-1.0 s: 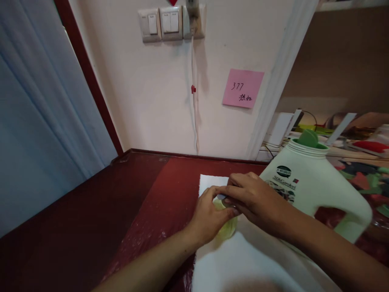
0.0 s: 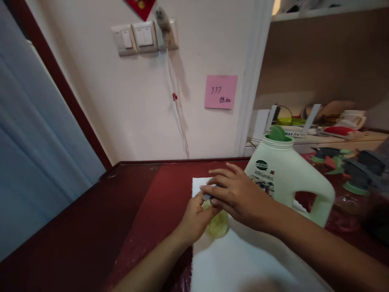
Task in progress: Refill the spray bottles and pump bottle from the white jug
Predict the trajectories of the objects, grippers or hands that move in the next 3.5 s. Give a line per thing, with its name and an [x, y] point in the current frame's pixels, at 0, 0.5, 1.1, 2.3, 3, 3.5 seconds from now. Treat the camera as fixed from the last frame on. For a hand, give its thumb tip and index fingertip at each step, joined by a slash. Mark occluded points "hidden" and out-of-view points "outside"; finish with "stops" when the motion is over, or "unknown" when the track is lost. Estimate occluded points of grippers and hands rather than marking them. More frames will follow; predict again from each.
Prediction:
yellow spray bottle with grey trigger: [216, 221] [215, 210] [215, 210] [216, 219] [216, 214] [216, 218]
left hand: [223, 204]/[222, 198] [198, 185]/[206, 185] [217, 199]/[213, 191] [223, 203]/[211, 195] unknown
right hand: [214, 198]/[201, 189] [219, 233]/[226, 198] [206, 234]/[215, 195] [208, 189]/[212, 187] [204, 188]/[209, 187] [207, 190]/[209, 184]

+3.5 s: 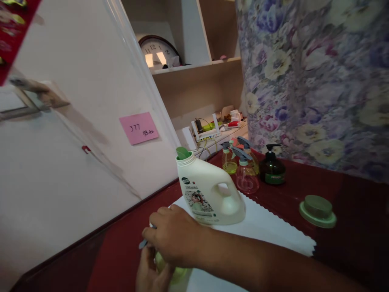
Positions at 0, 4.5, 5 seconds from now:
yellow spray bottle with grey trigger: [170, 268] [273, 185] [274, 187]
right hand: [147, 246]/[150, 237] [270, 194]/[266, 181] [252, 214]/[247, 190]

